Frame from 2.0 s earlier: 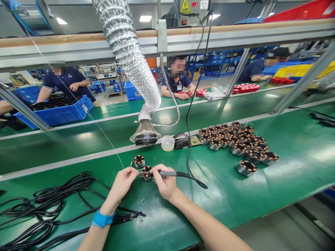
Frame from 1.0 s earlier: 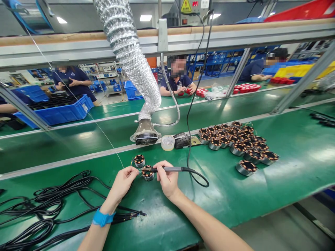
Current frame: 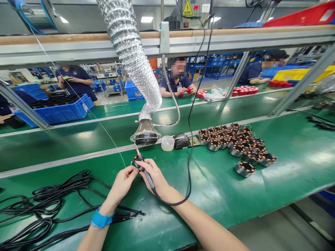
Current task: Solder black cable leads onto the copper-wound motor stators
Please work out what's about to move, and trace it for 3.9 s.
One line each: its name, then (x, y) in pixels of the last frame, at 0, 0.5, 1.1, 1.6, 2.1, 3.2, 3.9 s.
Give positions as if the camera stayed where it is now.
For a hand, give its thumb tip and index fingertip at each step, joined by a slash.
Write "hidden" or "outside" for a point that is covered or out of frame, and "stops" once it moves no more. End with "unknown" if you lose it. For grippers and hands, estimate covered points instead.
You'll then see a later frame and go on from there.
soldering iron: (148, 177) (149, 179) (149, 180) (152, 178) (167, 177) (168, 178) (163, 178)
left hand: (140, 169)/(140, 175) (140, 176)/(139, 179) (140, 171)/(137, 178) stops
right hand: (143, 172)/(136, 162) (145, 174)/(138, 166) (146, 176)/(139, 168) (146, 173)/(142, 165) (157, 171)/(154, 177) (157, 171)/(153, 176) (152, 171)/(148, 171)

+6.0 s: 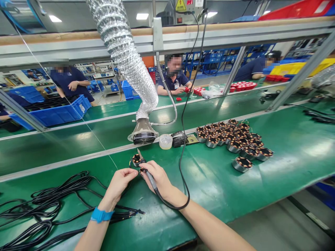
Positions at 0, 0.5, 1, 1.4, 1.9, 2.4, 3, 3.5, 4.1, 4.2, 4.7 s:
soldering iron: (150, 177) (148, 175) (147, 176) (146, 176) (148, 177) (157, 170) (163, 168) (162, 167) (162, 166) (163, 167) (159, 164)
copper-wound motor stator: (142, 172) (143, 171) (141, 171) (141, 172) (142, 173) (146, 172) (148, 172) (145, 169) (134, 165) (127, 159) (120, 133)
copper-wound motor stator: (137, 160) (137, 160) (137, 160) (137, 160) (137, 160) (137, 160) (138, 160) (136, 159) (128, 158) (121, 154) (111, 150)
thin solder wire: (94, 135) (93, 135) (94, 135) (96, 135) (94, 136) (108, 129) stops
left hand: (140, 171)/(138, 174) (138, 170)/(137, 176) (139, 170)/(137, 175) (140, 171)/(138, 179) (140, 169)/(141, 174) (127, 162)/(127, 157) (146, 176)/(146, 166) (148, 174)/(145, 167) (143, 167)/(140, 166) (137, 160)/(133, 162) (129, 135)/(126, 135)
right hand: (145, 173)/(140, 166) (144, 174)/(138, 164) (145, 173)/(137, 163) (145, 174)/(137, 164) (147, 174)/(141, 166) (153, 163)/(150, 156) (159, 160)/(155, 155) (157, 160)/(154, 156) (156, 160)/(154, 155) (156, 159)/(154, 156) (153, 161)/(152, 157)

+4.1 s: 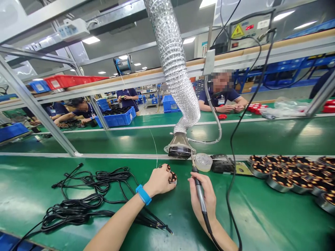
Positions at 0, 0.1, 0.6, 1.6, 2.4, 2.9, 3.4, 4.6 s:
soldering iron: (199, 190) (200, 191) (196, 186) (194, 188) (194, 186) (193, 184) (188, 186) (188, 190)
copper-wound motor stator: (172, 178) (166, 170) (161, 144) (144, 141) stops
copper-wound motor stator: (165, 169) (160, 163) (155, 157) (140, 139) stops
bundled black power cable: (109, 178) (109, 178) (109, 178) (111, 176) (110, 170) (120, 134) (115, 135) (115, 135)
bundled black power cable: (79, 206) (79, 206) (79, 206) (79, 206) (79, 206) (79, 206) (79, 206) (105, 179)
left hand: (175, 183)/(172, 181) (169, 174)/(165, 175) (165, 146)/(161, 146) (114, 177)/(112, 174) (108, 178)/(109, 173) (117, 135)/(117, 129) (95, 183)/(102, 177) (94, 183)/(101, 178)
right hand: (192, 180)/(191, 175) (192, 180)/(191, 175) (189, 181)/(188, 175) (187, 181)/(186, 176) (187, 180)/(187, 174) (187, 180)/(186, 174) (183, 183)/(181, 177) (184, 182)/(181, 176)

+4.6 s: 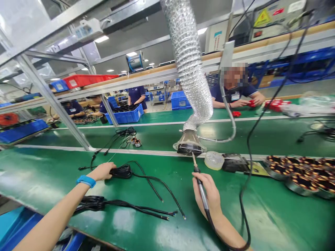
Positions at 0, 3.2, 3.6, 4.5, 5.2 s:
soldering iron: (200, 187) (224, 203) (224, 199) (211, 193) (211, 196)
copper-wound motor stator: hidden (222, 201) (214, 195) (202, 189) (202, 192)
bundled black power cable: (120, 172) (175, 197) (123, 174) stops
thin solder wire: (120, 146) hidden (168, 141) stops
left hand: (108, 175)/(114, 172) (182, 201)/(173, 201) (196, 182)/(195, 186) (194, 186)/(193, 195) (197, 194)/(194, 203)
right hand: (195, 180)/(193, 174) (223, 211)/(213, 197) (214, 204)/(212, 187) (202, 195)/(201, 183) (199, 200)/(200, 185)

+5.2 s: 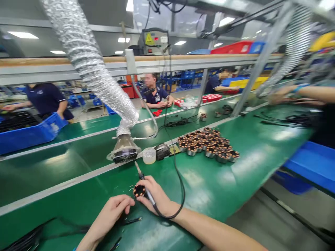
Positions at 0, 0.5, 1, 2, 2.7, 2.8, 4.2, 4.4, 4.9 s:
soldering iron: (147, 190) (147, 191) (150, 188) (144, 191) (139, 191) (136, 193) (132, 195) (141, 190) (151, 189)
copper-wound motor stator: (140, 191) (141, 192) (143, 188) (136, 192) (136, 193) (131, 194) (127, 194) (134, 193) (133, 193)
bundled black power cable: (21, 241) hidden hidden outside outside outside outside outside outside
thin solder wire: (86, 155) (86, 155) (86, 155) (86, 155) (86, 155) (86, 155) (68, 162) (75, 162) (73, 159)
right hand: (139, 200)/(137, 185) (138, 205)/(137, 185) (142, 199)/(141, 181) (136, 197)/(132, 188) (128, 200)/(127, 187) (128, 198)/(125, 188) (131, 197)/(120, 193) (135, 186)/(129, 181) (140, 186)/(137, 195)

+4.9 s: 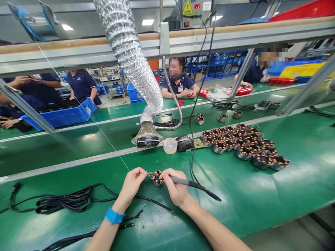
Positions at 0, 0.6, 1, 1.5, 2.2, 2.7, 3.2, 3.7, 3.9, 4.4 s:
soldering iron: (176, 180) (178, 179) (178, 179) (171, 179) (157, 178) (172, 177) (179, 183) (181, 182) stops
right hand: (165, 174)/(161, 181) (167, 173)/(162, 179) (167, 173)/(162, 179) (161, 173)/(156, 174) (155, 178)/(146, 170) (163, 172)/(158, 170) (169, 178)/(164, 187) (171, 175)/(165, 184) (171, 174)/(165, 183) (169, 173)/(163, 179)

